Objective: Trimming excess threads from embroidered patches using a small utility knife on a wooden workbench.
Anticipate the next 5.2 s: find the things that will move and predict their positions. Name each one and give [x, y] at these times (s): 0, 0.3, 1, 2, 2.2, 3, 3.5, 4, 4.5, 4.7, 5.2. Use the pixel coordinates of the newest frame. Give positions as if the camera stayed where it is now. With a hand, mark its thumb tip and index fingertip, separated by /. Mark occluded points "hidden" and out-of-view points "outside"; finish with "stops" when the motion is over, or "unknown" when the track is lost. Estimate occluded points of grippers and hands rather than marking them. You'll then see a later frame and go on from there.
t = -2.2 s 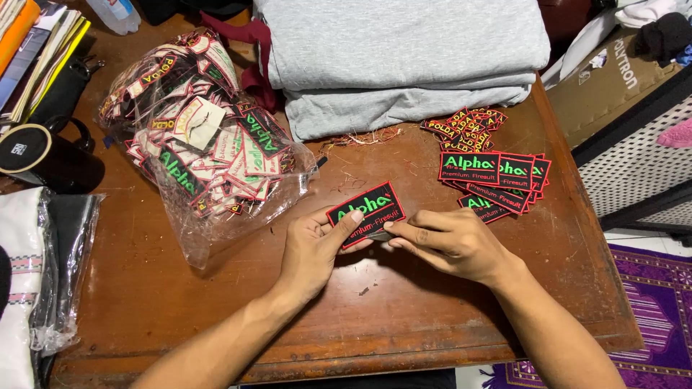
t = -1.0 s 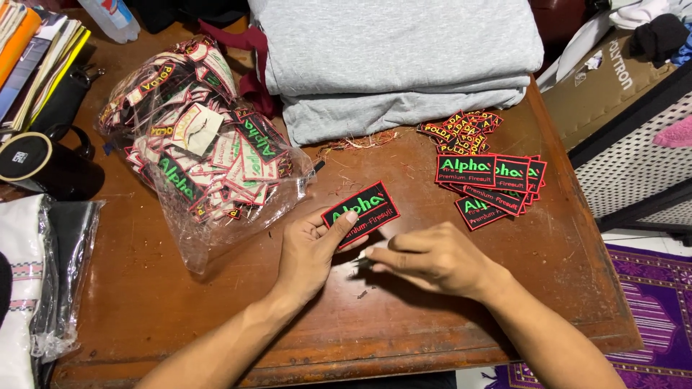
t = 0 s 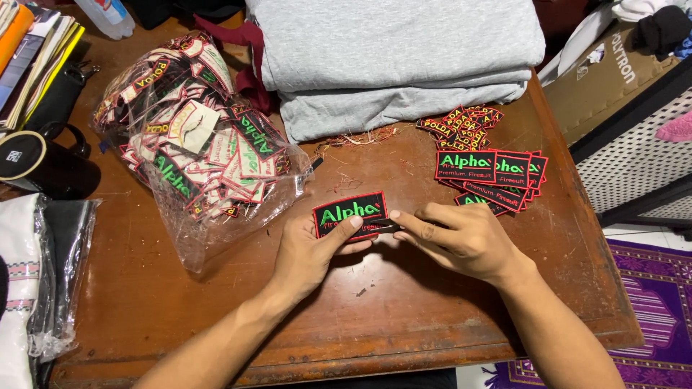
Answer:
left hand: [365, 219]/[367, 212] [367, 222]/[369, 213] [361, 218]/[367, 215] [363, 219]/[370, 215] [360, 218]/[366, 213] [353, 214]/[359, 209] [345, 209]/[360, 205] [349, 214]/[352, 198] [356, 219]/[363, 209] [361, 219]/[369, 214] [364, 213]/[370, 222]
right hand: [409, 230]/[393, 218] [404, 234]/[390, 221] [404, 235]/[389, 226] [402, 235]/[389, 229] [404, 239]/[393, 233] [407, 227]/[396, 215] [399, 228]/[387, 210] [394, 223]/[388, 209] [389, 224]/[395, 202] [384, 224]/[392, 206] [386, 226]/[393, 208]

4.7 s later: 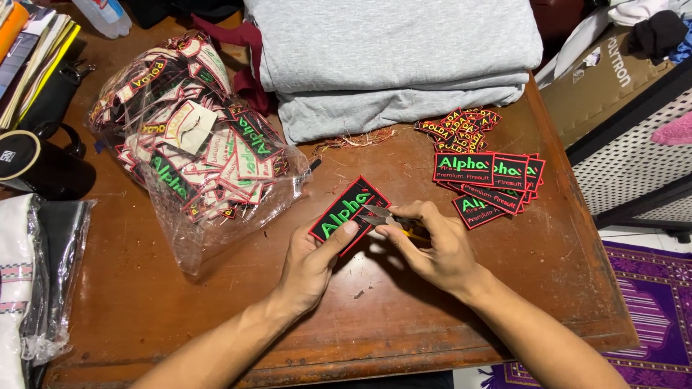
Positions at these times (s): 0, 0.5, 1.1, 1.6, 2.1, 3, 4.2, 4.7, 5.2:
yellow-handled thread snips: [390, 220] [390, 222] [392, 223] [416, 203] [399, 219] [392, 223] [393, 228] stops
left hand: [359, 221]/[367, 217] [362, 216]/[368, 225] [365, 214]/[369, 226] [363, 217]/[367, 227] [352, 220]/[358, 221] [368, 224]/[378, 235] [365, 225]/[382, 235] [366, 227]/[384, 237] [359, 231]/[381, 226]
right hand: [381, 226]/[390, 209] [384, 229]/[391, 211] [384, 226]/[389, 213] [399, 206]/[411, 191] [396, 225]/[394, 211] [399, 228]/[393, 214] [399, 236]/[396, 221] [396, 234]/[394, 221] [399, 239]/[391, 217]

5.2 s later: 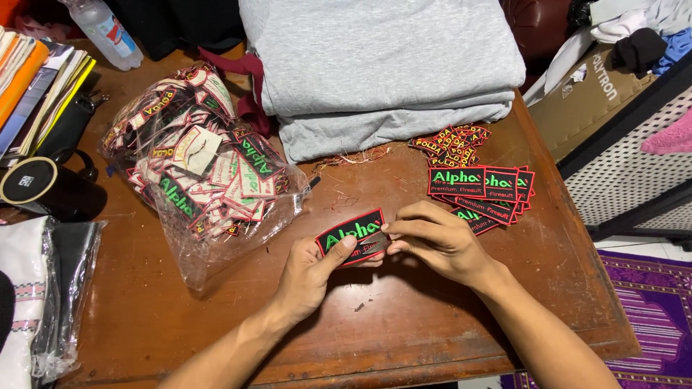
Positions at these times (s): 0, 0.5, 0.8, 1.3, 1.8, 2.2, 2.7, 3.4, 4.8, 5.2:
yellow-handled thread snips: [387, 241] [387, 241] [387, 241] [386, 240] [434, 183] [402, 241] [426, 222] [394, 264] [405, 238] [430, 214]
left hand: [356, 242]/[376, 238] [357, 242]/[379, 240] [355, 244]/[376, 244] [367, 240]/[383, 253] [363, 235]/[379, 245] [352, 247]/[363, 258] [352, 235]/[367, 246] [358, 242]/[371, 252] stops
right hand: [394, 250]/[386, 229] [394, 250]/[386, 232] [392, 251]/[386, 231] [389, 244]/[386, 234] [449, 182]/[424, 180] [379, 245]/[371, 231] [406, 224]/[405, 214] [382, 250]/[375, 237] [381, 248]/[383, 241] [415, 218]/[410, 205]

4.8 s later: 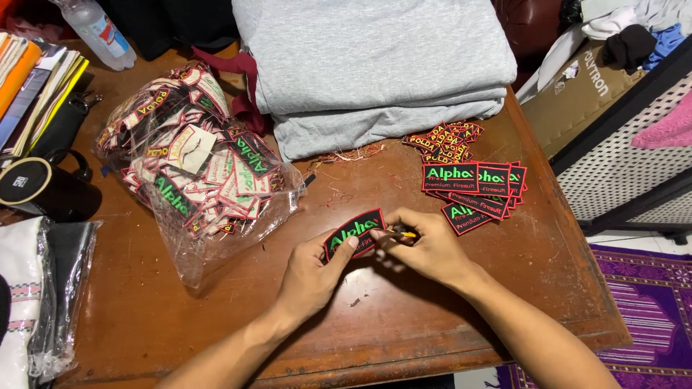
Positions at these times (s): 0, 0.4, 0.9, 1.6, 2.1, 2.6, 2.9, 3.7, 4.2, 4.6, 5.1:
black Alpha patch with red border: [355, 238] [349, 232] [350, 236] [350, 233] [353, 238] [358, 236] [352, 229] [347, 233] [350, 233] [343, 229] [341, 234]
yellow-handled thread snips: [399, 233] [424, 210] [398, 231] [408, 224] [398, 233] [398, 229] [416, 236] [397, 229] [422, 220] [434, 196] [400, 232]
left hand: [359, 236]/[368, 249] [358, 234]/[366, 247] [356, 233]/[364, 246] [351, 238]/[361, 232] [358, 246]/[369, 239] [357, 240]/[367, 231] [351, 235]/[362, 241] [346, 235]/[354, 241] [362, 237]/[369, 243] [353, 234]/[364, 237] [367, 236]/[370, 238]
right hand: [376, 243]/[378, 236] [409, 214]/[404, 201] [380, 234]/[380, 222] [388, 232]/[389, 220] [381, 242]/[383, 226] [378, 241]/[394, 232] [397, 232]/[401, 233] [381, 236]/[383, 221] [406, 223]/[407, 210] [420, 203]/[419, 195] [377, 237]/[376, 235]

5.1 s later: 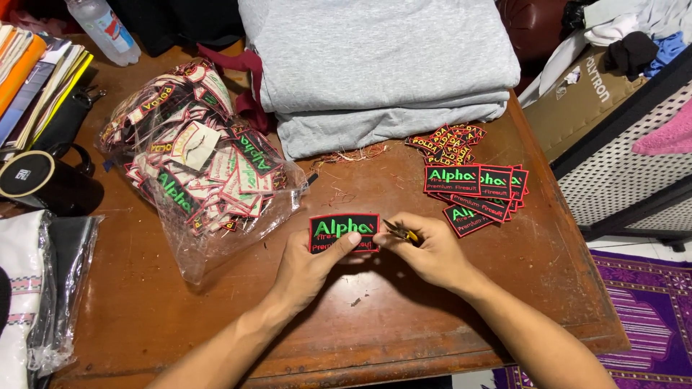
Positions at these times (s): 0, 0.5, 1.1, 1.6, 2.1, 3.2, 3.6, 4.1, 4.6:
yellow-handled thread snips: [402, 232] [379, 274] [438, 208] [393, 221] [383, 231] [418, 198] [390, 220] [383, 225] [382, 226]
left hand: [370, 236]/[373, 238] [349, 234]/[350, 248] [350, 224]/[349, 239] [342, 235]/[341, 247] [349, 238]/[360, 231] [343, 232]/[352, 229] [343, 229]/[347, 227] [347, 232]/[353, 229] [348, 233]/[356, 232]
right hand: [379, 237]/[378, 235] [369, 267]/[369, 256] [421, 213]/[415, 182] [398, 226]/[394, 209] [392, 237]/[386, 215] [412, 204]/[415, 189] [395, 226]/[390, 212] [391, 230]/[384, 216] [391, 231]/[385, 219]

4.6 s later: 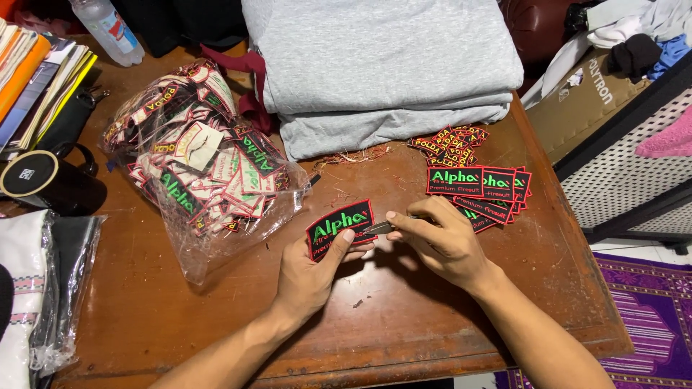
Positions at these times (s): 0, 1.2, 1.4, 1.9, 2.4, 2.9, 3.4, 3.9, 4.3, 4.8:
yellow-handled thread snips: [386, 227] [384, 233] [386, 231] [414, 203] [392, 222] [386, 228] [386, 235] [397, 221] [395, 219] [391, 222]
left hand: [352, 233]/[359, 232] [354, 240]/[365, 233] [354, 238]/[364, 230] [345, 229]/[351, 220] [347, 228]/[354, 227] [352, 235]/[364, 224] [356, 239]/[372, 229] [357, 237]/[368, 233] [348, 226]/[355, 223] [355, 230]/[361, 221]
right hand: [395, 231]/[389, 219] [394, 239]/[386, 221] [398, 237]/[389, 220] [413, 210]/[417, 188] [397, 229]/[392, 210] [396, 237]/[386, 214] [395, 244]/[389, 223] [397, 221]/[394, 211] [398, 220]/[396, 209] [397, 224]/[392, 213]

